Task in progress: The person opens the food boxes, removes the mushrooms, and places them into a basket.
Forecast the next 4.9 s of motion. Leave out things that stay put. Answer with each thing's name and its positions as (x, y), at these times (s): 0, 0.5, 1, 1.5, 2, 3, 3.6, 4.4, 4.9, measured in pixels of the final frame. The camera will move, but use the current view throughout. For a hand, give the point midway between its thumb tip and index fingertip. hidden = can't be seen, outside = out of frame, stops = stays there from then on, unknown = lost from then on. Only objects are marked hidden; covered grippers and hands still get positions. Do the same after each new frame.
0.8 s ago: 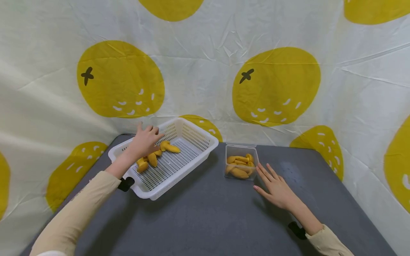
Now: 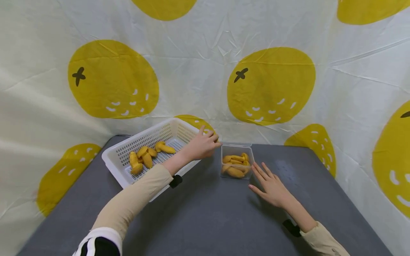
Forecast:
yellow-brown mushroom: (233, 159) (233, 159) (233, 159) (238, 157) (238, 156) (239, 151) (230, 146) (174, 138) (141, 146)
left hand: (221, 148) (238, 153) (236, 157) (236, 161) (235, 161) (241, 155) (230, 145) (171, 140) (138, 149)

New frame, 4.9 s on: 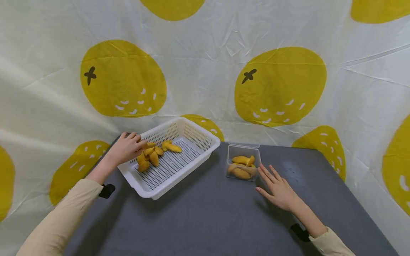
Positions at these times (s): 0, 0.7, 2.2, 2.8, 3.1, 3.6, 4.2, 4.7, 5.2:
yellow-brown mushroom: (148, 145) (134, 161) stops
yellow-brown mushroom: (239, 172) (239, 172) (239, 172) (239, 172) (243, 172) (242, 162) (239, 156) (220, 152) (173, 147)
left hand: (145, 148) (141, 155) (243, 168) (247, 173) (247, 173) (248, 167) (243, 157) (223, 153) (180, 147)

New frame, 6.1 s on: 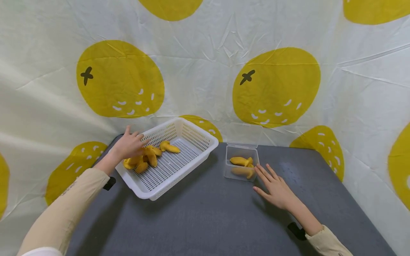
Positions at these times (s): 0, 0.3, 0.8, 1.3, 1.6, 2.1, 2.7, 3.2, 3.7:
yellow-brown mushroom: (243, 171) (243, 171) (243, 171) (243, 171) (243, 171) (249, 175) (248, 171) (245, 154) (218, 133)
left hand: (149, 147) (158, 143) (206, 148) (245, 166) (257, 173) (262, 177) (261, 174) (255, 157) (228, 132)

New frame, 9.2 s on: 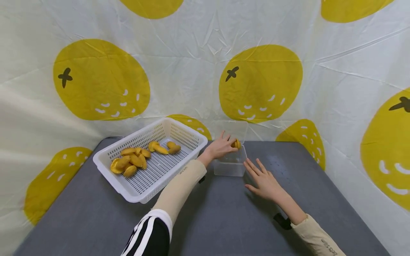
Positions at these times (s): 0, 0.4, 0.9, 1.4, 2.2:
yellow-brown mushroom: (234, 144) (230, 133) (197, 127) (159, 127) (152, 132)
left hand: (238, 150) (233, 137) (199, 130) (161, 131) (157, 134)

